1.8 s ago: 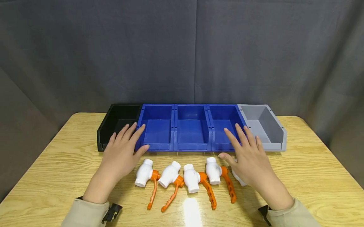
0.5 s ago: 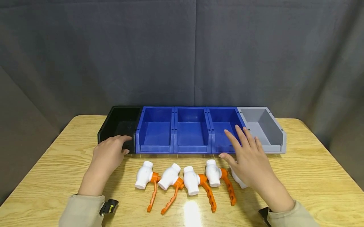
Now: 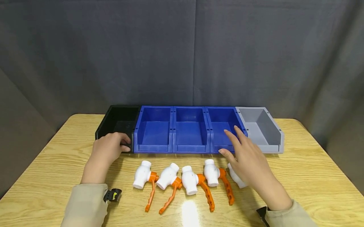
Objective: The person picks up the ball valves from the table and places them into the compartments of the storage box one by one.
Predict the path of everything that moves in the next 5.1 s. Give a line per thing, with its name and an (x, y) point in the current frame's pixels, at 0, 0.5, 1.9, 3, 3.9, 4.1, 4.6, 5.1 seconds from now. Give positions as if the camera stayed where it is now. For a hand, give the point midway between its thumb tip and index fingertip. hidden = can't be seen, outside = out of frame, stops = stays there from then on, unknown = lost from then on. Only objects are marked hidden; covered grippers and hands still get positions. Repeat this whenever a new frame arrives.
white ball valve with orange handle: (239, 177) (239, 177) (239, 177) (238, 175) (248, 178) (254, 176) (262, 167) (263, 156)
right hand: (221, 138) (224, 137) (229, 156) (231, 174) (241, 177) (247, 176) (253, 165) (254, 156)

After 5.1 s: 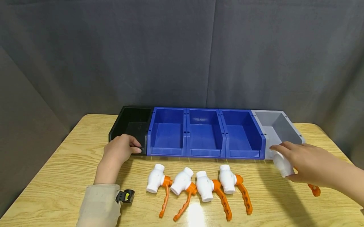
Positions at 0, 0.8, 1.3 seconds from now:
white ball valve with orange handle: (283, 163) (285, 145) (281, 137)
right hand: (273, 163) (275, 145) (271, 138)

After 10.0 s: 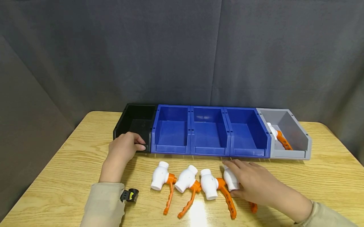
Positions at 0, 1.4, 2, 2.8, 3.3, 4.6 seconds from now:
white ball valve with orange handle: (232, 177) (235, 177) (241, 172) (248, 155) (248, 144) (245, 127)
right hand: (224, 174) (227, 174) (233, 169) (239, 153) (240, 143) (238, 128)

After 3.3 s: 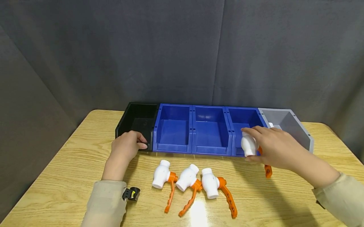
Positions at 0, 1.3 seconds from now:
white ball valve with orange handle: (249, 144) (247, 127)
right hand: (242, 143) (240, 128)

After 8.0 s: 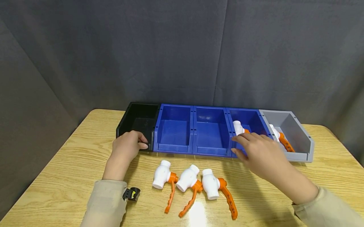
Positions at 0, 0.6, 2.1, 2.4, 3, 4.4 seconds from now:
right hand: (229, 143) (220, 158) (204, 180) (205, 181) (204, 180) (205, 175)

